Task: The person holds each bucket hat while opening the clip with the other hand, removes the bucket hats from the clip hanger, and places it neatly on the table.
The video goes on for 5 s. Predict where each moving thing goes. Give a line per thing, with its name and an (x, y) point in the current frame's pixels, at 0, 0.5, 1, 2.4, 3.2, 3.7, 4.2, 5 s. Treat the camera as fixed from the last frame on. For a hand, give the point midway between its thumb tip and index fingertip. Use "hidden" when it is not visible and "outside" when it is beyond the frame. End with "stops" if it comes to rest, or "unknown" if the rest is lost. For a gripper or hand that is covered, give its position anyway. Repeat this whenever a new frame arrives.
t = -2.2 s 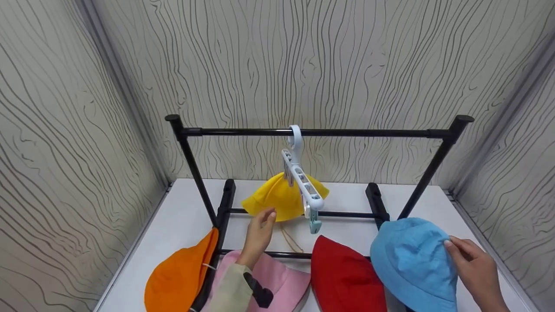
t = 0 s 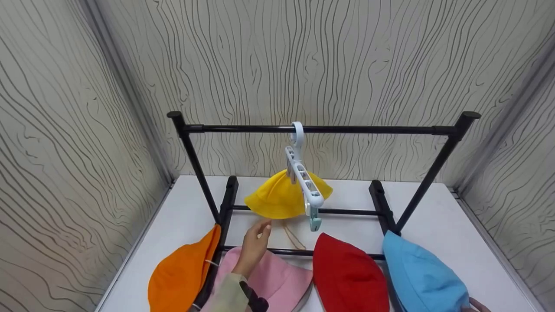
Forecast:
left hand: (278, 230) (275, 235) (271, 234) (271, 201) (278, 192) stops

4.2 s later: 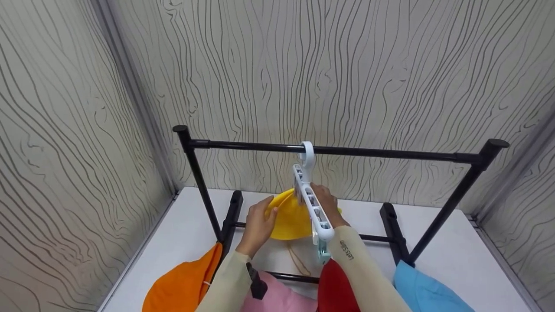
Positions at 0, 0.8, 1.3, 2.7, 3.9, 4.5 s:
yellow bucket hat: (292, 217) (291, 228) (293, 243) (294, 245) (298, 247) (299, 246)
white clip hanger: (310, 196) (312, 195) (322, 192) stops
left hand: (283, 210) (285, 212) (295, 211) (302, 213) stops
right hand: (308, 196) (308, 210) unknown

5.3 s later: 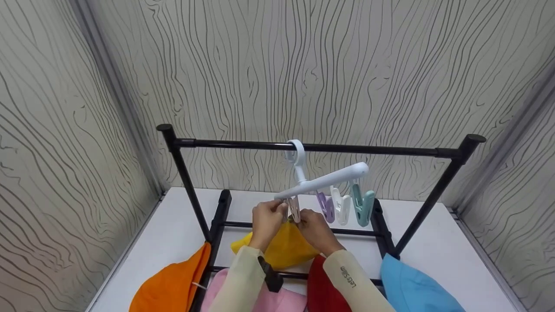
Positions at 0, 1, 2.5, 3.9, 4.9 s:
yellow bucket hat: (287, 246) (287, 247) (290, 241) (320, 233) (359, 241)
white clip hanger: (312, 185) (312, 184) (293, 193) (293, 193) (284, 192)
left hand: (293, 210) (294, 210) (285, 220) (279, 242) (282, 259)
right hand: (298, 227) (299, 230) (313, 230) (345, 218) (393, 223)

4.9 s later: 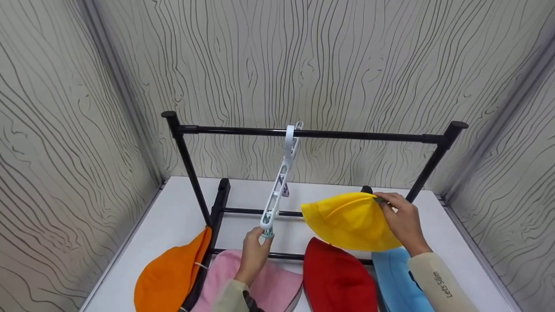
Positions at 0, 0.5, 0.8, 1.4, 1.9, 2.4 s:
yellow bucket hat: (352, 222) (367, 226) (381, 227) (406, 232) (424, 238) (434, 246)
left hand: (280, 240) (278, 241) (276, 242) (276, 245) (274, 247) (271, 250)
right hand: (384, 205) (403, 209) (418, 210) (452, 219) (477, 232) (488, 248)

